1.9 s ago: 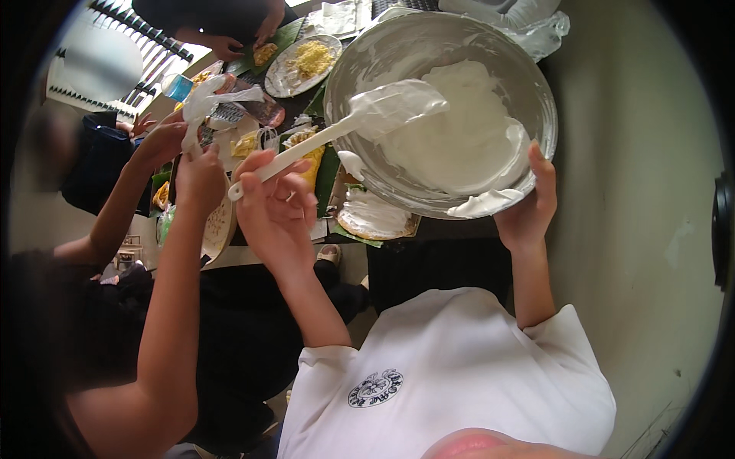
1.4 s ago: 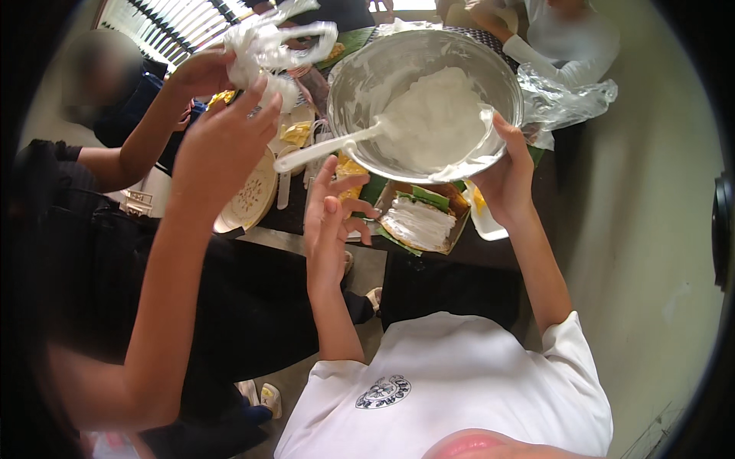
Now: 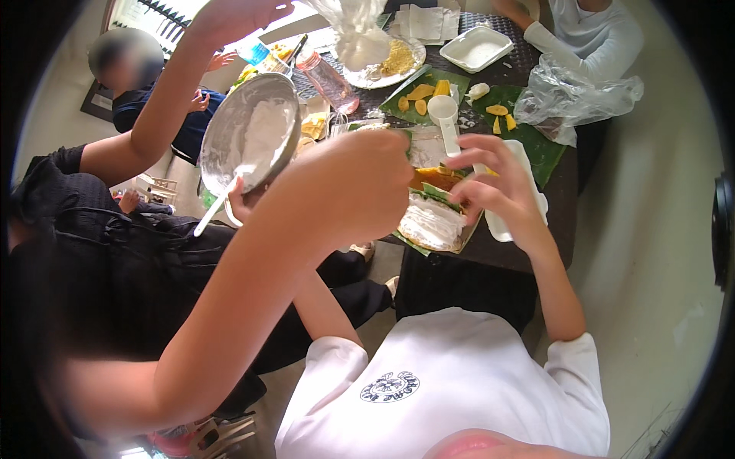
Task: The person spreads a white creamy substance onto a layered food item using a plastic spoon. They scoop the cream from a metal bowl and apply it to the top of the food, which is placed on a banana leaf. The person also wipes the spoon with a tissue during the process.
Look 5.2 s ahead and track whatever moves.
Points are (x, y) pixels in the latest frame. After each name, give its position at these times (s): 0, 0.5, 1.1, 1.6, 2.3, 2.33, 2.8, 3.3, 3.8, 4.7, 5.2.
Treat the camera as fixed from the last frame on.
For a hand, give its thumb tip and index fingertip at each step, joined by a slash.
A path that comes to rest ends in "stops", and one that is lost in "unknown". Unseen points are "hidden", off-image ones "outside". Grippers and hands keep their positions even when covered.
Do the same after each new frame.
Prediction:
metal mixing bowl: (250, 135) (250, 102) (259, 91) (267, 80) (260, 83) stops
crumpled white plastic bag: (356, 32) (356, 32) (356, 32) (356, 32) (356, 32) (356, 32) (356, 32) (356, 32) (356, 32) (427, 115) (455, 81)
left hand: (227, 180)/(247, 148) (273, 125)/(306, 105) (355, 188)/(376, 180) (314, 209)/(323, 203) (381, 227)/(374, 235) (385, 219)/(379, 228) (409, 238)/(403, 235) (408, 244)/(401, 243) (404, 205)/(406, 195) (384, 155)/(389, 150) (425, 133)/(429, 128)
right hand: (473, 185)/(464, 143) (585, 231)/(574, 212) (584, 232)/(574, 212) (582, 229)/(569, 210) (583, 229)/(570, 209) (583, 229)/(570, 209) (581, 226)/(568, 206) (583, 229)/(570, 209) (561, 196)/(549, 177) (438, 112)/(439, 97) (482, 73)/(481, 57)

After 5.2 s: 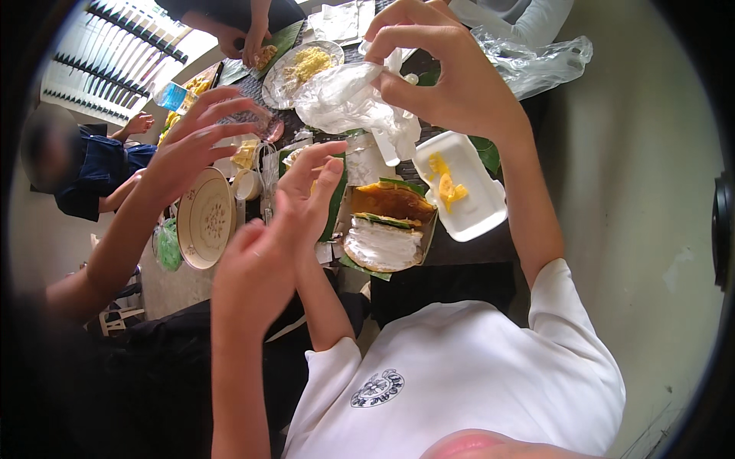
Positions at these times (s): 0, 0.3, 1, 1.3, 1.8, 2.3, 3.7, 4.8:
metal mixing bowl: (159, 162) (159, 162) (159, 162) (159, 162) (159, 162) (159, 162) (405, 98) (411, 98)
white plastic spatula: hidden hidden (172, 184) (172, 184) (172, 184) (172, 184) (397, 100) (381, 78)
crumpled white plastic bag: (354, 106) (341, 121) (331, 115) (319, 114) (516, 122) (488, 140) (498, 141) (498, 141)
left hand: (343, 162)/(347, 152) (356, 191)/(349, 159) (380, 145)/(383, 149) (362, 160)/(356, 146) (259, 258)/(250, 238) (271, 256)/(268, 236) (350, 101)/(352, 110) (333, 87)/(330, 80)
right hand: (388, 81)/(383, 60) (378, 90)/(372, 70) (361, 73)/(363, 56) (364, 74)/(365, 55) (544, 113)/(545, 100) (506, 130)/(510, 112) (488, 118)/(496, 93) (491, 125)/(491, 100)

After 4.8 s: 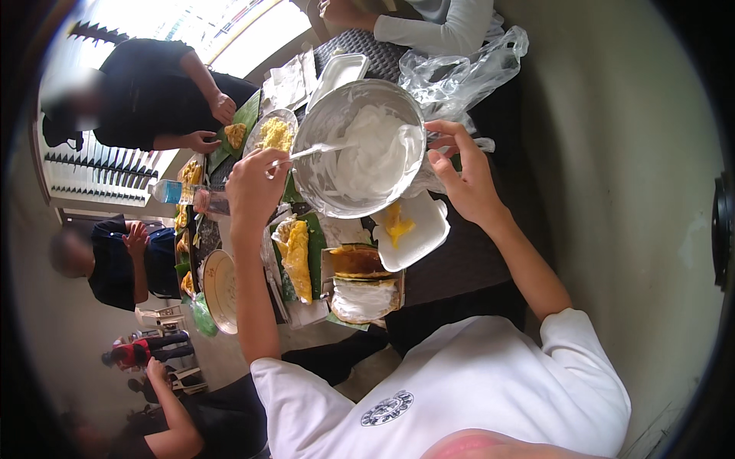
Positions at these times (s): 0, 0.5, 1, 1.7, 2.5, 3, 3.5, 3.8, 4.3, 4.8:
white plastic spatula: (316, 149) (320, 147) (345, 147) (326, 158) (297, 256) (304, 259) (315, 266) (322, 264) (321, 271) (319, 271)
left hand: (286, 164)/(283, 158) (302, 155)/(300, 148) (328, 157)/(326, 149) (307, 171)/(306, 163) (278, 266)/(275, 256) (281, 265)/(279, 254) (281, 267)/(280, 256) (287, 271)/(287, 260) (282, 287)/(283, 277) (276, 284)/(273, 274)
right hand: (434, 157)/(430, 128) (434, 157)/(430, 128) (438, 155)/(436, 122) (453, 145)/(448, 120) (387, 324)/(380, 280) (385, 327)/(378, 286) stops

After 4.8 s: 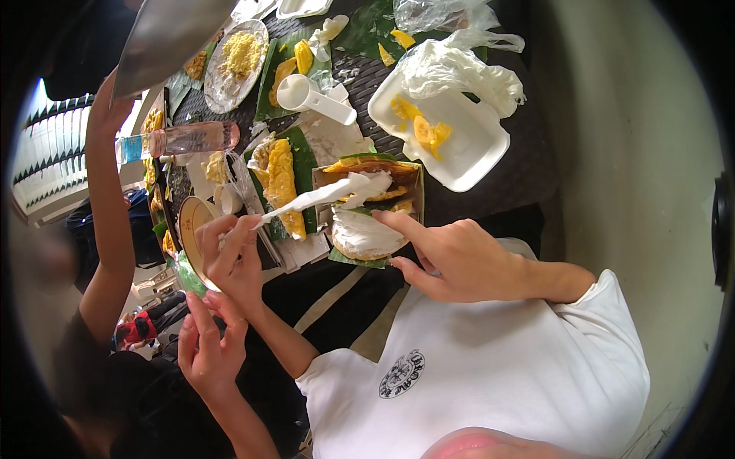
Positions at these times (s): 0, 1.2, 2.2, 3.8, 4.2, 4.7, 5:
white plastic spatula: (316, 197) (326, 188) (333, 176) (298, 212) (295, 223) (301, 210) (297, 206)
left hand: (259, 224)/(255, 212) (281, 200)/(279, 186) (290, 186)/(291, 171) (274, 243)/(266, 238) (268, 232)/(267, 241) (241, 246)/(255, 258) (264, 244)/(256, 233)
right hand: (409, 265)/(393, 214) (405, 264)/(390, 217) (405, 260)/(391, 214) (539, 133)/(523, 121) (540, 135)/(524, 122) (458, 208)/(421, 175) (440, 220)/(398, 185)

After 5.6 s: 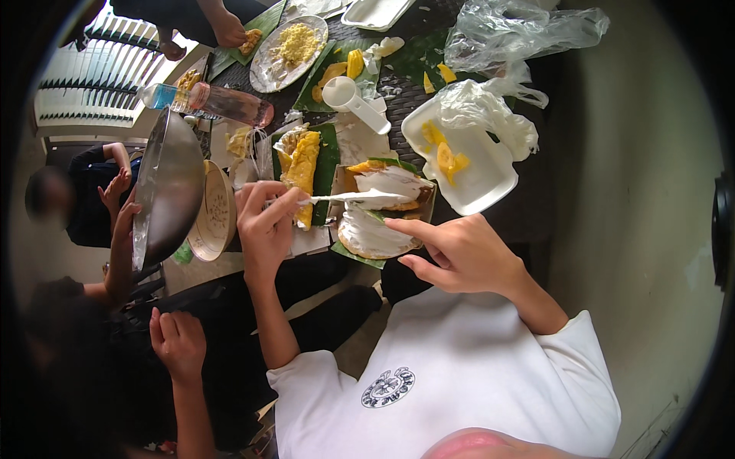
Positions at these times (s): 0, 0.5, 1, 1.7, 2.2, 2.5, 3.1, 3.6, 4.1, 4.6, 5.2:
white plastic spatula: (342, 197) (331, 194) (322, 179) (318, 186) (315, 189) (324, 180) (326, 173) (339, 181) (319, 178) (346, 169) (362, 181)
left hand: (298, 205)/(301, 193) (283, 201)/(286, 187) (279, 187)/(280, 176) (269, 203)/(267, 193) (274, 210)/(270, 201) (280, 199)/(277, 188) (282, 191)/(280, 179) (299, 196)/(299, 183) (276, 192)/(276, 179) (301, 176)/(303, 161) (315, 181)/(321, 166)
right hand: (413, 262)/(400, 225) (417, 258)/(400, 221) (413, 257)/(401, 226) (535, 159)/(516, 131) (472, 233)/(433, 212) (407, 257)/(379, 239) (413, 248)/(400, 237) (532, 194)/(515, 202) (538, 195)/(520, 203) (539, 191)/(521, 200) (541, 190)/(523, 200)

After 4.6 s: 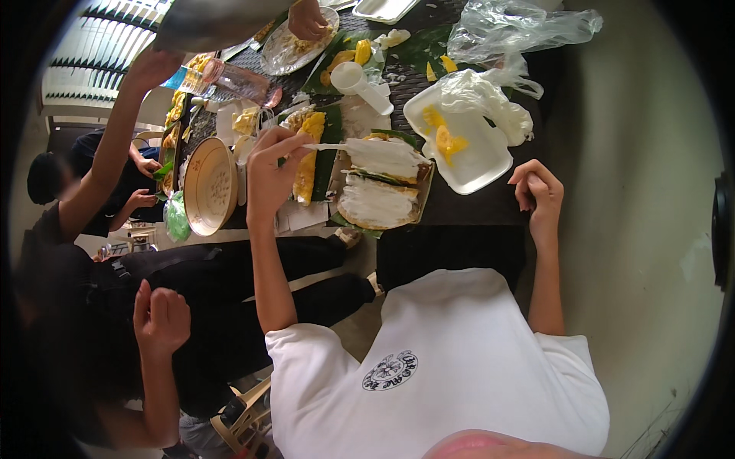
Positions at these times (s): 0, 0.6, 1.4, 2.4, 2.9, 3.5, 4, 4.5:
white plastic spatula: (348, 147) (363, 158) (331, 162) (316, 154) (320, 145) (314, 144) (320, 155) (318, 161)
left hand: (305, 151)/(308, 136) (318, 155)/(325, 141) (279, 162)/(284, 148) (272, 159)/(275, 145) (274, 153)/(276, 139) (270, 150)/(272, 135) (273, 156)/(277, 142) (266, 166)/(272, 149)

